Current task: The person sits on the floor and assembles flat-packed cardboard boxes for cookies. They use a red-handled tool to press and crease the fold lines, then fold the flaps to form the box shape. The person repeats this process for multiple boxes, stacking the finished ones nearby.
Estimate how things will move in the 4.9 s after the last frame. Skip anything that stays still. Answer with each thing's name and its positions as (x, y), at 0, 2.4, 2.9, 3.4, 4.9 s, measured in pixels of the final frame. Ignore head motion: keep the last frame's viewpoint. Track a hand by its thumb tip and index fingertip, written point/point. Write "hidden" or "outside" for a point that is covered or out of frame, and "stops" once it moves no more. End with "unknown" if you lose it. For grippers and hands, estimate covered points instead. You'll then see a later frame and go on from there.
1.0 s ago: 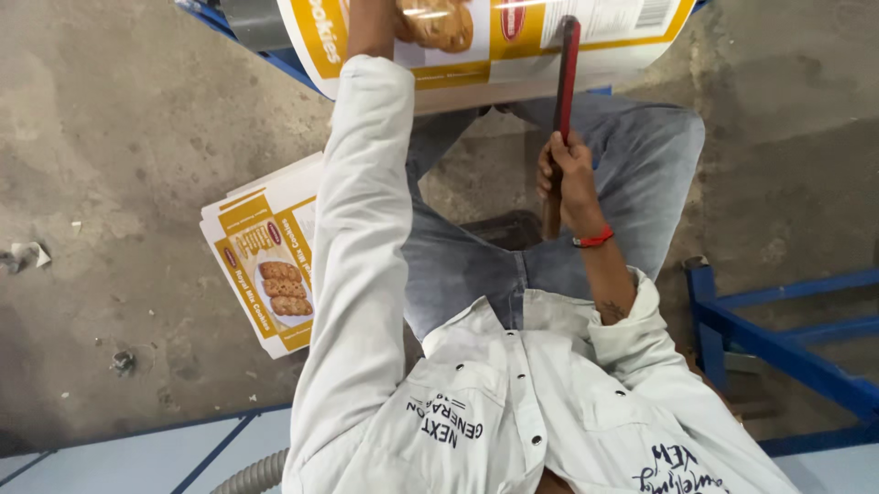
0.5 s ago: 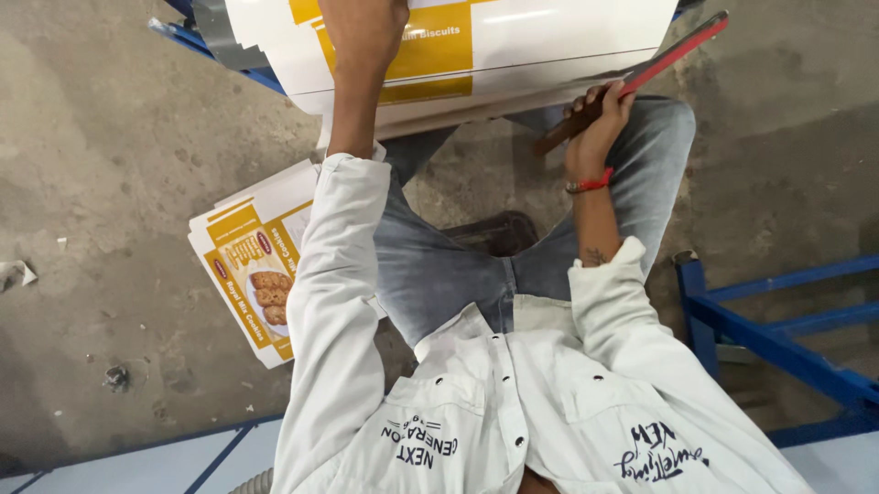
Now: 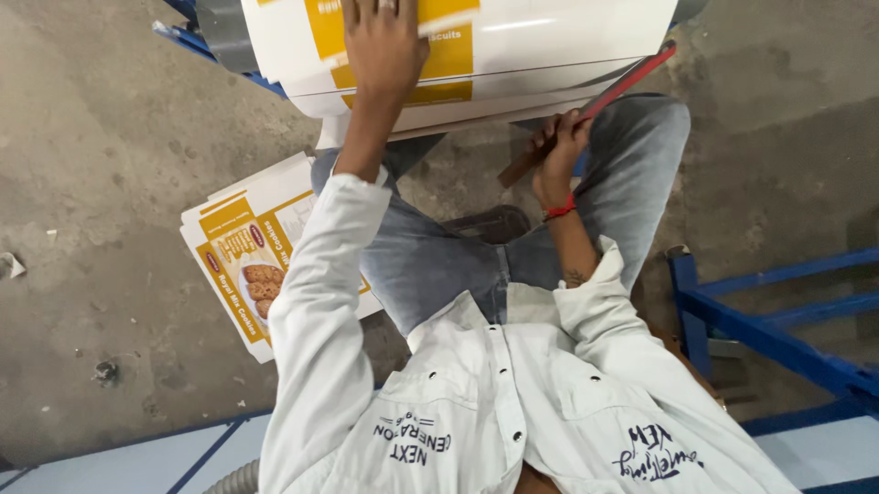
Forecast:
red-handled tool: (588, 115) (508, 109) (513, 100) (620, 80) (543, 113)
bundle of printed cookie box sheets: (453, 27) (446, 4) hidden hidden (439, 15)
left hand: (412, 24)/outside (391, 3)/outside unknown
right hand: (575, 105)/(564, 115) (515, 82)/(508, 105) (515, 102)/(508, 124) (615, 73)/(593, 90) (551, 81)/(538, 94)

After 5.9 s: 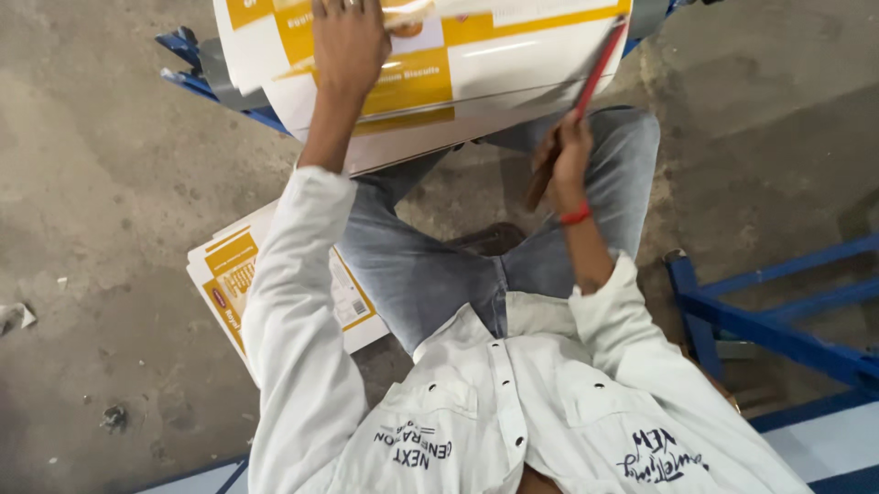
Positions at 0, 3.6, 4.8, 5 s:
bundle of printed cookie box sheets: hidden (406, 65) (485, 128) (472, 118)
right hand: (576, 113)/(561, 132) (534, 281)/(540, 274) (632, 205)/(618, 191) (644, 189)/(630, 166)

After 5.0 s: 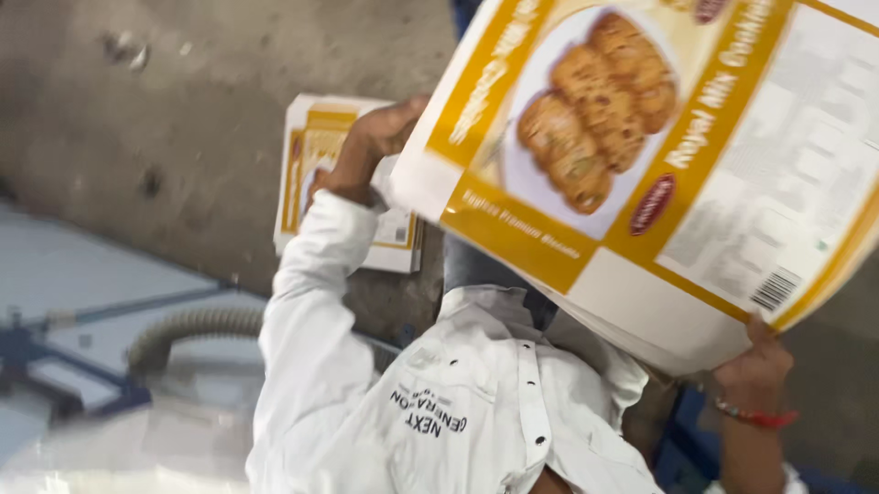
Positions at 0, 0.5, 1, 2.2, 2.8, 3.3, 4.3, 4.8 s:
bundle of printed cookie box sheets: (659, 151) (615, 76) (624, 81) (531, 137) (510, 165) (554, 150) (582, 151) (642, 146)
left hand: (414, 91)/(456, 103) (508, 187)/(513, 171) (522, 195)/(520, 178) (357, 218)/(361, 198) (311, 239)/(316, 225) (285, 219)/(295, 206) (191, 181)/(200, 169) (325, 90)/(335, 96)
right hand: (752, 316)/(751, 289) (636, 243)/(648, 214) (848, 98)/(839, 79) (575, 239)/(573, 229) (786, 248)/(793, 240) outside outside outside

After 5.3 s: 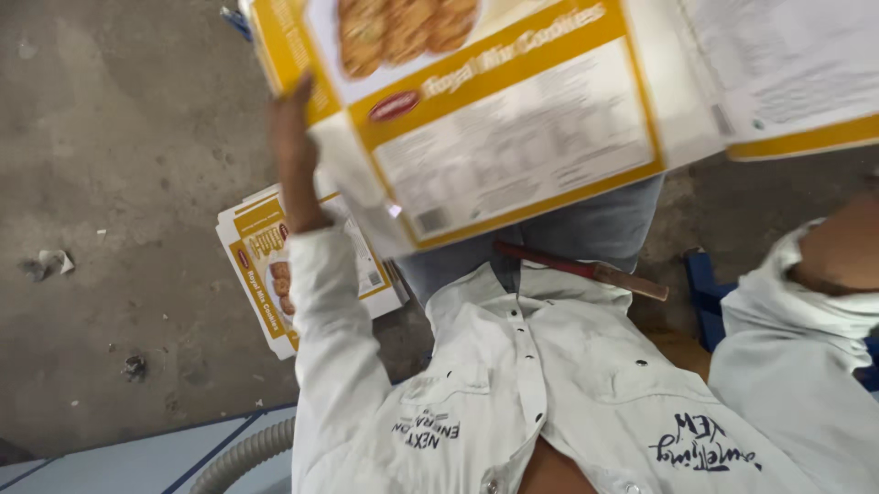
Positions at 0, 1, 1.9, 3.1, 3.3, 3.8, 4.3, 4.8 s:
red-handled tool: (580, 270) (580, 277) (770, 230) (638, 36) (587, 245) (572, 261) stops
bundle of printed cookie box sheets: (549, 75) (463, 120) (469, 105) (450, 49) (460, 44) (546, 51) (475, 60) (531, 28)
left hand: (303, 80)/(306, 79) (542, 186)/(548, 177) (581, 182)/(582, 173) (480, 146)/(491, 143) (483, 125)/(496, 127) (590, 173)/(610, 172) (559, 186)/(601, 175) (389, 167)/(375, 158)

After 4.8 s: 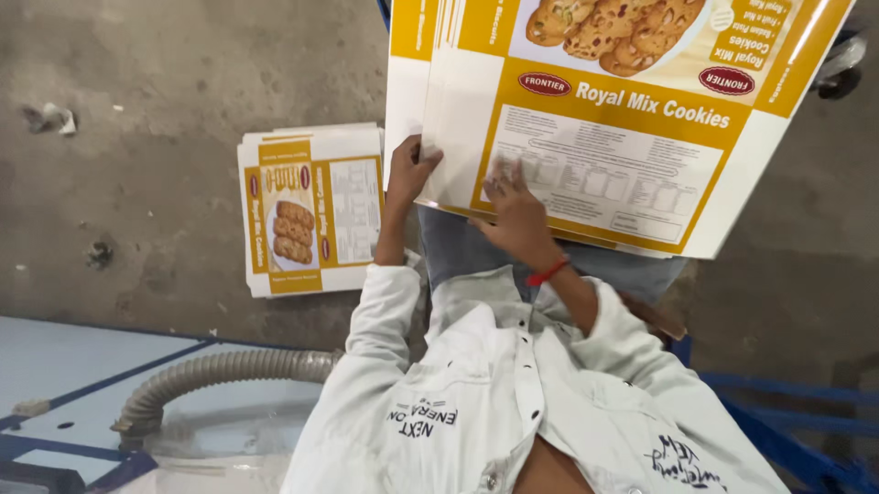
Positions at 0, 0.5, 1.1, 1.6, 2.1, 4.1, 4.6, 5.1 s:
bundle of printed cookie box sheets: (625, 82) (608, 101) (627, 87) (628, 108) (599, 128) (573, 138) (581, 145) (581, 141)
left hand: (445, 155)/(434, 142) (394, 31)/(397, 36) (429, 24)/(426, 1) (467, 75)/(440, 27) (459, 107)/(426, 91) outside outside unknown
right hand: (482, 227)/(491, 182) (768, 104)/(763, 91) (848, 130)/(852, 121) (771, 188)/(806, 167) (721, 181)/(738, 168) (683, 177)/(701, 167) (681, 187)/(710, 176) (697, 177)/(715, 166)

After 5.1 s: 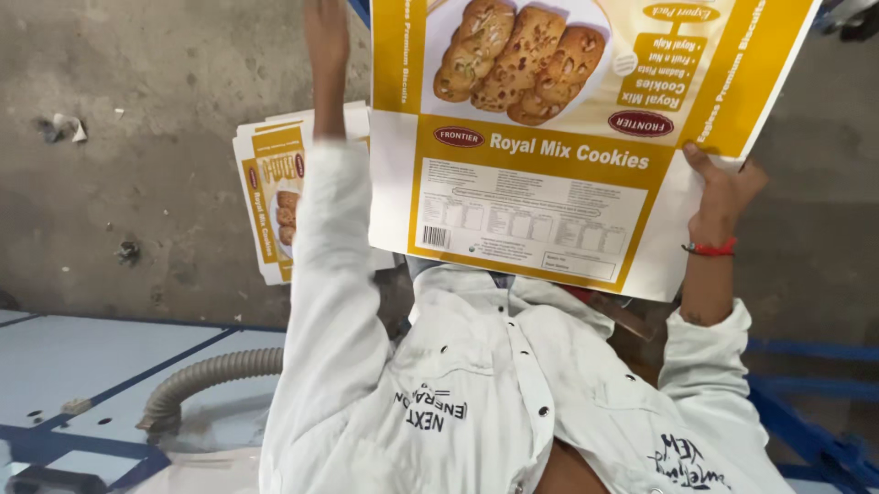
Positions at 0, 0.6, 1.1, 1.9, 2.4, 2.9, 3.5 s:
bundle of printed cookie box sheets: (563, 117) (582, 59) (586, 49) (517, 32) (542, 48) (569, 82) (579, 70)
right hand: (687, 149)/(708, 135) (740, 64)/(748, 55) (658, 202)/(696, 187) (642, 217)/(652, 184) (648, 201)/(654, 185) (610, 222)/(644, 211) (677, 208)/(693, 197)

